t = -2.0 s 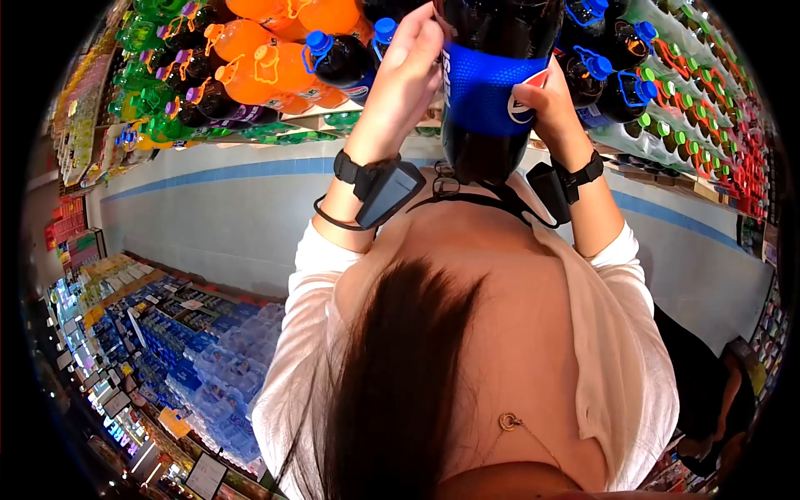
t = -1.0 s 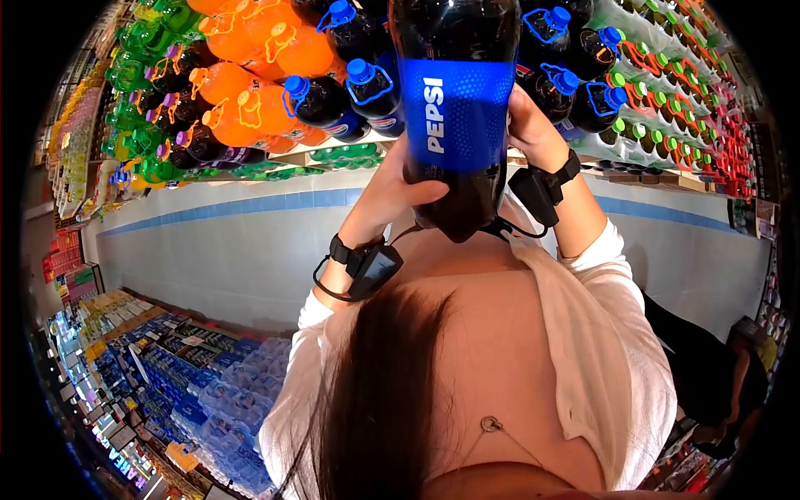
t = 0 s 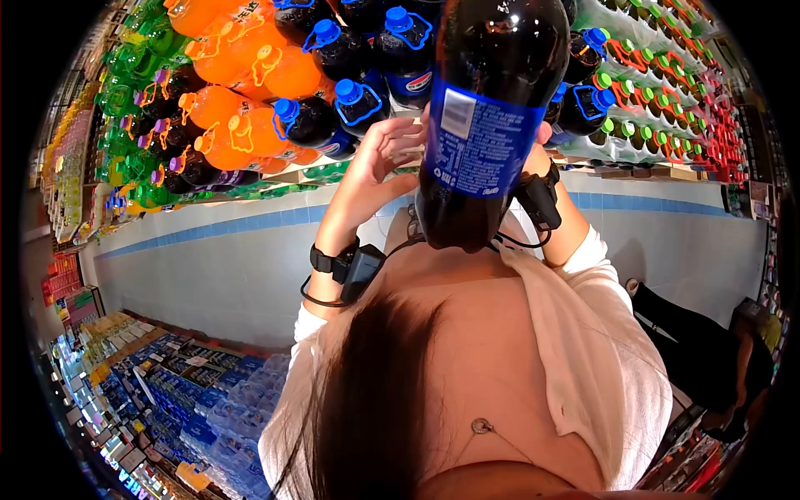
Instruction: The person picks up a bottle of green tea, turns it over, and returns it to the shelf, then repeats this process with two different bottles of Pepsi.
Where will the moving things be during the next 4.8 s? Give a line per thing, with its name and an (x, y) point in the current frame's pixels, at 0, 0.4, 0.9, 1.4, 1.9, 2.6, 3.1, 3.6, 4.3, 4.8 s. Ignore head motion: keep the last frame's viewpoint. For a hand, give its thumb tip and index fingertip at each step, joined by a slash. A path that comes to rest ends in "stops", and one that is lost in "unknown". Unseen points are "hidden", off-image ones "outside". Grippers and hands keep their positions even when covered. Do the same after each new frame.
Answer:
large Pepsi bottle with blue cap: (485, 125) (457, 125) (424, 160) (423, 141) (434, 128) (430, 110) (429, 109) (431, 110) (417, 104) (417, 104)
large Pepsi bottle with blue cap: (361, 107) (361, 107) (361, 107) (361, 107) (361, 107) (361, 107) (361, 107) (361, 107) (361, 107) (302, 134)
left hand: (411, 182)/(411, 119) (418, 212)/(366, 37) (426, 224)/(383, 71) (424, 116)/(384, 105) (441, 95)/(416, 93) (441, 78)/(421, 77) (440, 76)/(418, 72) (442, 79)/(415, 73) (375, 196)/(355, 184) (321, 197)/(318, 184)
right hand: (534, 132)/(461, 102) (484, 208)/(436, 125) (462, 219)/(425, 128) (432, 188)/(431, 119) (420, 164)/(442, 113) (409, 145)/(413, 141) (409, 140)/(415, 142) (414, 141)/(421, 148) (394, 126)/(388, 115) (326, 100)/(348, 81)

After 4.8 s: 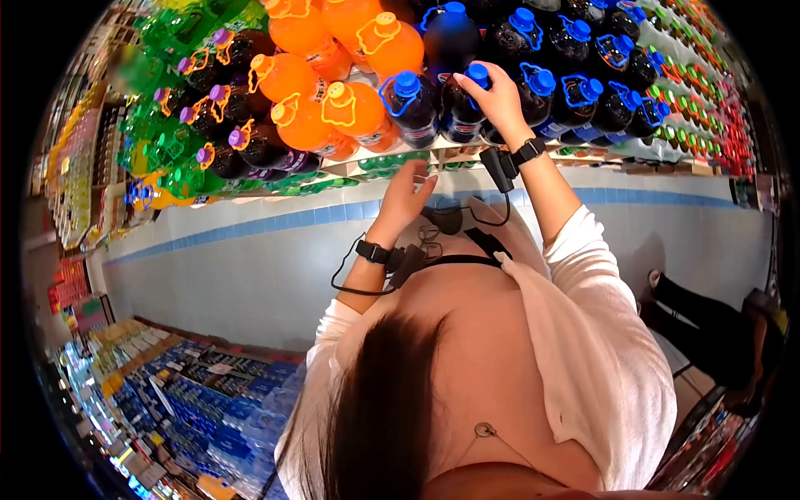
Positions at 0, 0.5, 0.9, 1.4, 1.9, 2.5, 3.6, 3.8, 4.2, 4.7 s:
large Pepsi bottle with blue cap: (462, 107) (462, 109) (466, 114) (468, 111) (475, 113) (503, 127) (514, 115) (515, 114) (531, 111) (503, 124)
left hand: (436, 180)/(428, 167) (441, 180)/(435, 170) (445, 168)/(436, 151) (445, 159)/(434, 131) (446, 161)/(439, 128) (493, 187)/(470, 103) (521, 100)/(501, 72) (515, 108)/(491, 73) (474, 109)/(479, 82) (472, 80)/(490, 87)
right hand: (457, 81)/(472, 66) (457, 79)/(471, 72) (465, 95)/(477, 83) (469, 104)/(479, 91) (471, 116)/(481, 99) (499, 105)/(499, 81) (524, 127)/(503, 96) (545, 122)/(501, 98) (568, 111)/(506, 106) (533, 121)/(486, 122)

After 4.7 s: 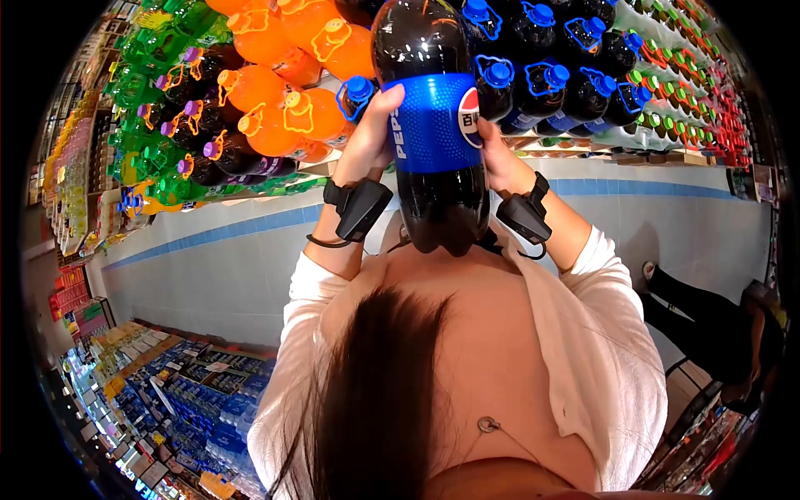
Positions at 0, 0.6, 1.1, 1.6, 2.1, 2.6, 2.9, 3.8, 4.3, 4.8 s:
large Pepsi bottle with blue cap: (435, 122) (430, 122) (438, 123) (427, 128) (425, 119) (430, 115) (426, 115) (427, 122) (425, 105) (424, 101)
left hand: (397, 82)/(427, 84) (438, 93)/(418, 73) (410, 87)/(414, 88) (421, 138)/(423, 110) (442, 160)/(409, 103) (450, 165)/(407, 108) (449, 168)/(405, 105) (452, 150)/(416, 109) (449, 131)/(416, 99) (448, 130)/(416, 113)
right hand: (475, 115)/(431, 120) (423, 147)/(433, 98) (437, 144)/(438, 108) (448, 161)/(430, 112) (451, 95)/(455, 43) (391, 63)/(408, 56) (401, 65)/(412, 60) (414, 114)/(418, 101) (413, 93)/(415, 82) (410, 89)/(415, 77)

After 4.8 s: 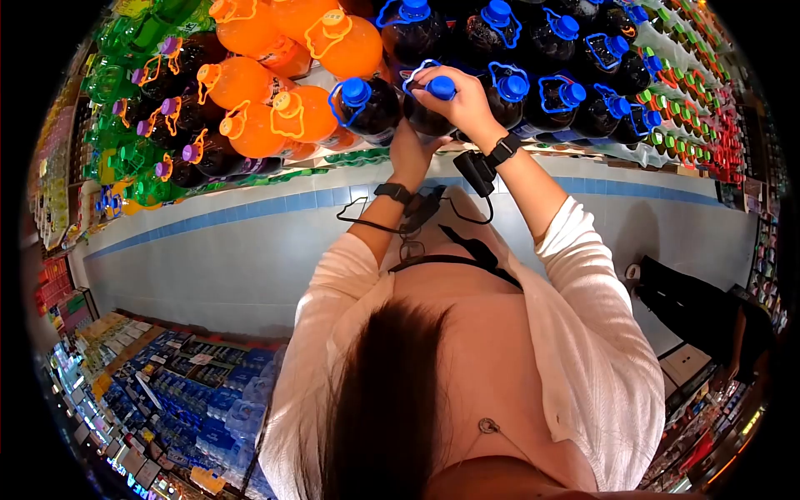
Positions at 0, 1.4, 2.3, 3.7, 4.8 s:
large Pepsi bottle with blue cap: (370, 109) (370, 109) (357, 124) (366, 124) (372, 173)
left hand: (449, 138)/(415, 117) (449, 140)/(418, 119) (375, 180)/(374, 170) (353, 143)/(345, 134) (397, 224)/(348, 142)
right hand: (415, 97)/(422, 83) (413, 82)/(423, 65) (327, 111)/(338, 69) (340, 109)/(349, 102) (321, 159)/(338, 139)

